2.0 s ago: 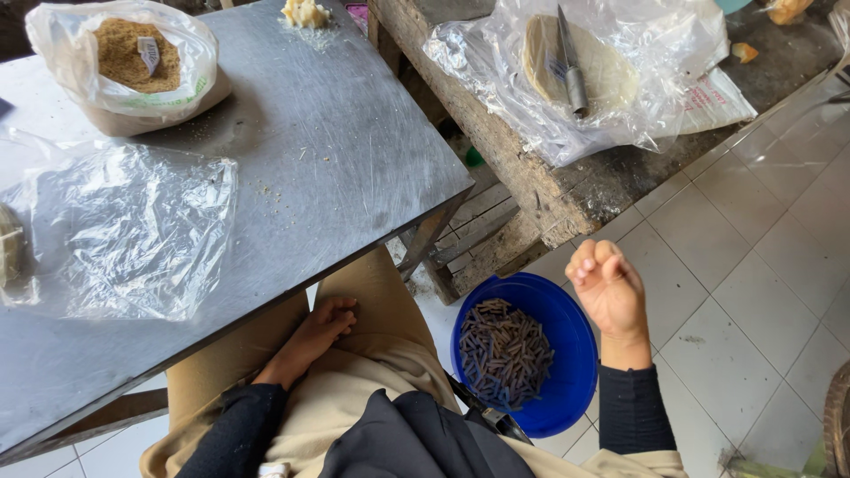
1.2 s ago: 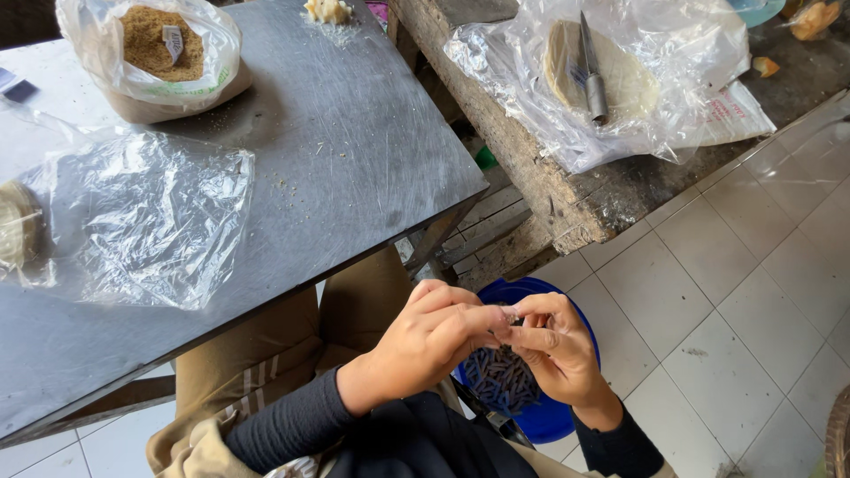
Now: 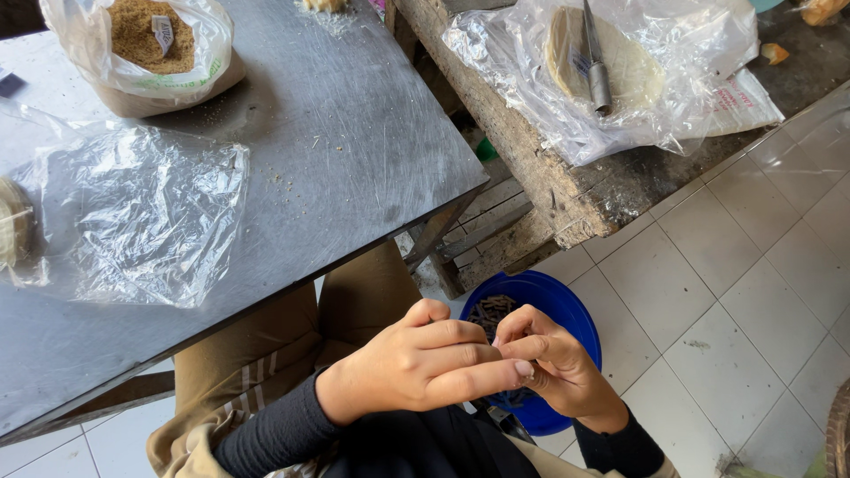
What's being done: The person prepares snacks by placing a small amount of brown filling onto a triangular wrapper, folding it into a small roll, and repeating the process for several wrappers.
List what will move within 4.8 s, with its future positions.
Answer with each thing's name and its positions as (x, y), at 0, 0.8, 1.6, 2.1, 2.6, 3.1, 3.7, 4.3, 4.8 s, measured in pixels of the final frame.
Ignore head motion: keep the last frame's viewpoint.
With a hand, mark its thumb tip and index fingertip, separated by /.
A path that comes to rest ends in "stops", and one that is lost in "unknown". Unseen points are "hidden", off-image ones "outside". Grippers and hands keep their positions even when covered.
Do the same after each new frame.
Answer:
left hand: (495, 372)/(523, 363) (493, 378)/(525, 378) (496, 388)/(496, 334) (474, 315)/(479, 273) (460, 312)/(463, 282) (424, 301)/(411, 265) (435, 299)/(438, 284) (438, 264)/(452, 272) (432, 266)/(460, 275)
right hand: (516, 376)/(500, 362) (514, 374)/(497, 363) (564, 354)/(552, 364) (533, 250)/(521, 261) (516, 265)/(517, 264) (498, 259)/(489, 273) (494, 269)/(487, 273) (483, 277)/(484, 276) (485, 261)/(478, 277)

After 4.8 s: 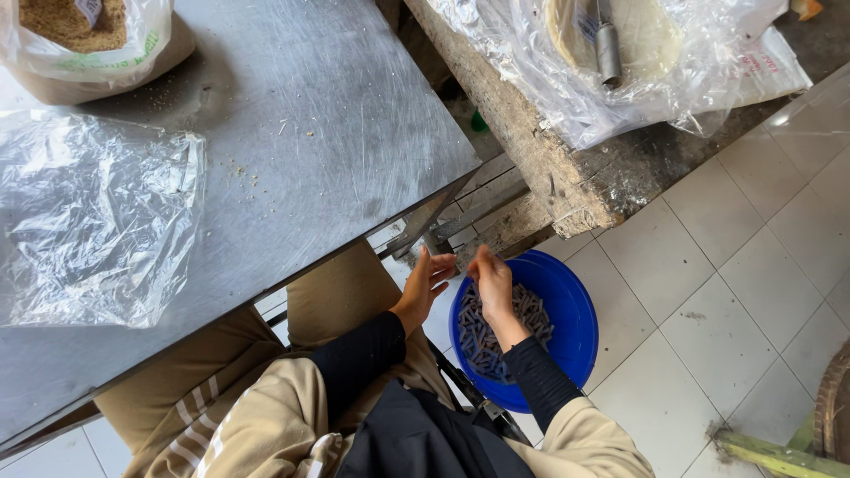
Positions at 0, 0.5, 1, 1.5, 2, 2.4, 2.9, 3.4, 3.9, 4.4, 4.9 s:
left hand: (423, 249)/(452, 258) (435, 248)/(460, 259) (461, 272)/(462, 250) (472, 292)/(483, 270) (471, 289)/(486, 275) (475, 298)/(486, 284) (475, 300)/(486, 282) (475, 297)/(479, 272) (474, 296)/(479, 272) (470, 294)/(480, 270) (473, 289)/(474, 270)
right hand: (479, 245)/(472, 261) (466, 255)/(464, 257) (471, 262)/(474, 258) (486, 276)/(491, 264) (487, 281)/(496, 273) (488, 284)/(492, 278) (487, 283)/(496, 278) (503, 264)/(495, 268) (479, 279)/(486, 271) (481, 275)/(488, 270) (486, 272)/(488, 260)

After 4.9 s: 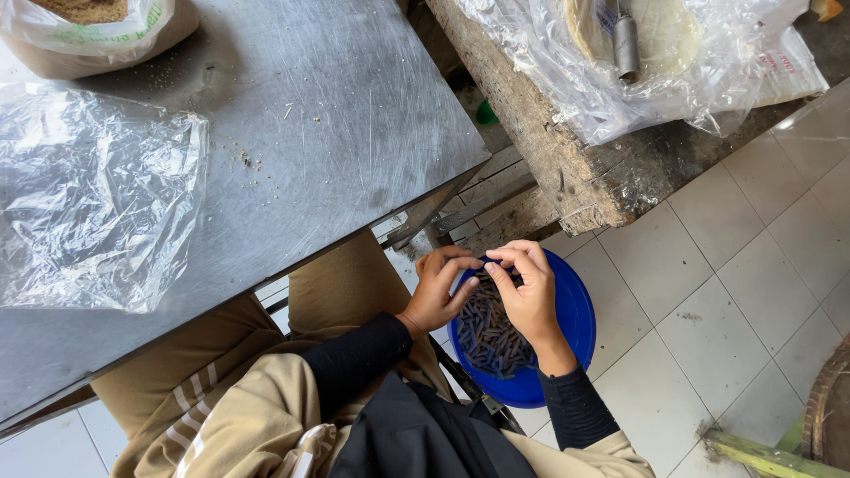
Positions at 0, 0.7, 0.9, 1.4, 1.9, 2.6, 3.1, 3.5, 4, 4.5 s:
left hand: (475, 282)/(476, 264) (475, 273)/(474, 267) (476, 273)/(475, 267) (476, 271)/(477, 267) (479, 276)/(483, 268) (483, 264)/(483, 260) (491, 276)/(489, 272) (486, 267)/(489, 266) (490, 271)/(492, 269) (494, 272)/(501, 269)
right hand: (489, 266)/(492, 254) (482, 271)/(484, 260) (488, 264)/(490, 259) (488, 268)/(487, 259) (494, 264)/(495, 258) (502, 269)/(502, 258) (498, 275)/(501, 267) (508, 267)/(507, 261) (497, 271)/(502, 265) (508, 275)/(521, 266)

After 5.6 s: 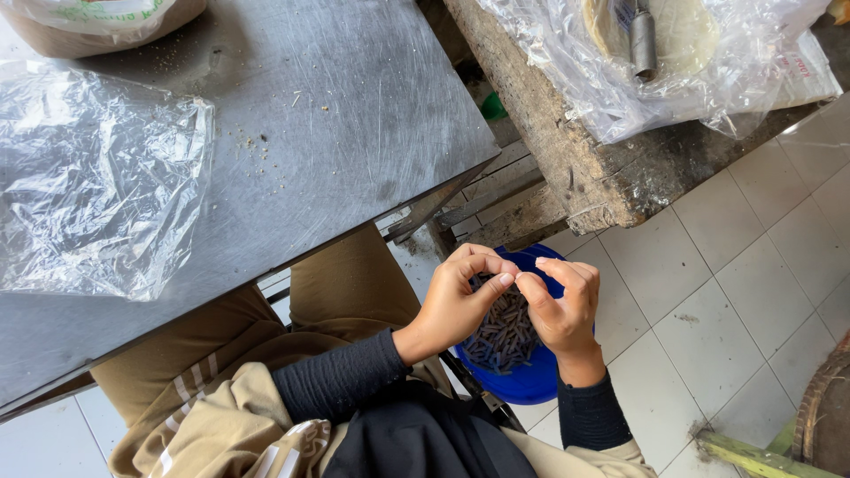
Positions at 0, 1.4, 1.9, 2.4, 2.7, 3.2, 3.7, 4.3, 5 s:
left hand: (511, 278)/(512, 274) (513, 283)/(512, 278) (513, 290)/(516, 285) (507, 274)/(512, 270) (506, 274)/(511, 270) (502, 269)/(506, 266) (498, 262)/(501, 259) (498, 264)/(502, 260) (508, 285)/(507, 282)
right hand: (526, 273)/(518, 276) (531, 274)/(537, 270) (538, 276)/(542, 273) (548, 259)/(538, 254) (545, 266)/(539, 265) (513, 237)/(516, 235) (509, 248)/(524, 267) (510, 242)/(497, 245) (527, 277)/(526, 277)

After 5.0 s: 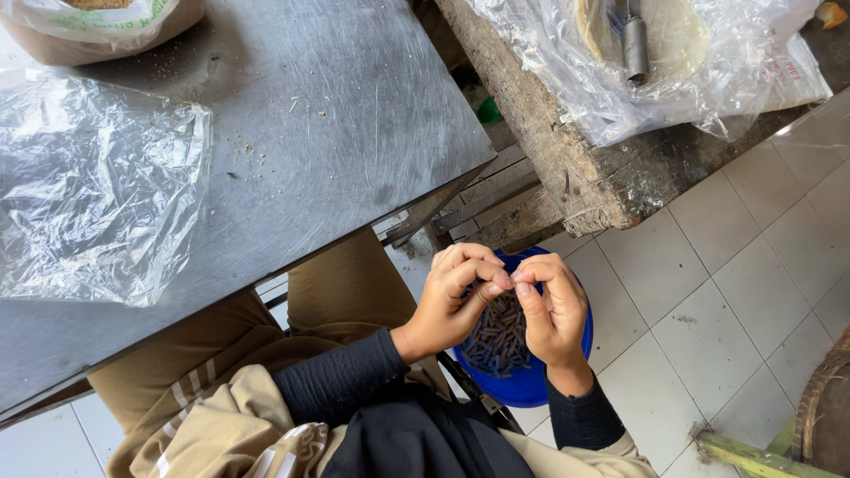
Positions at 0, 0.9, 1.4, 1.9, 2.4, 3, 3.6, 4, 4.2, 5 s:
left hand: (504, 287)/(502, 284) (517, 324)/(516, 322) (521, 326)/(521, 324) (520, 312)/(520, 313) (519, 309)/(520, 307) (518, 310)/(523, 310) (522, 308)/(528, 307) (527, 311)/(533, 309) (525, 309)/(531, 307) (466, 273)/(525, 258)
right hand: (521, 279)/(521, 279) (522, 321)/(542, 316) (527, 316)/(538, 321) (535, 305)/(542, 318) (521, 309)/(540, 310) (529, 298)/(539, 311) (540, 295)/(542, 310) (540, 294)/(538, 315) (543, 291)/(544, 310) (576, 269)/(567, 300)

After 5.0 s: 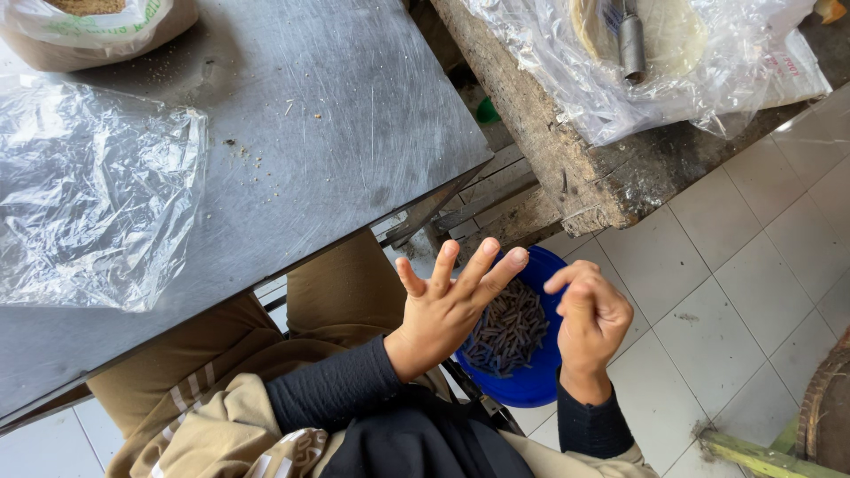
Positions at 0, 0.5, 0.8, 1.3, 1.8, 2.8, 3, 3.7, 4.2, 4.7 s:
clear plastic bag: (93, 194) (93, 194) (93, 194) (93, 194) (93, 194) (79, 170) (68, 193) (200, 217) (203, 216) (202, 230)
stack of triangular wrappers: hidden hidden hidden outside outside outside outside (29, 258) (31, 275) outside
left hand: (463, 273)/(522, 258) (490, 298)/(537, 300) (481, 295)/(543, 313) (483, 296)/(543, 316) (285, 266)/(254, 207) (77, 259)/(57, 220) (90, 275)/(74, 233) outside outside outside
right hand: (573, 268)/(564, 299) (542, 305)/(550, 295) (558, 292)/(559, 295) (551, 298)/(550, 310) (448, 243)/(450, 240) (153, 239)/(145, 231) (139, 242)/(100, 216) (56, 255)/(30, 217) (81, 261)/(48, 253) (37, 305)/(20, 270)

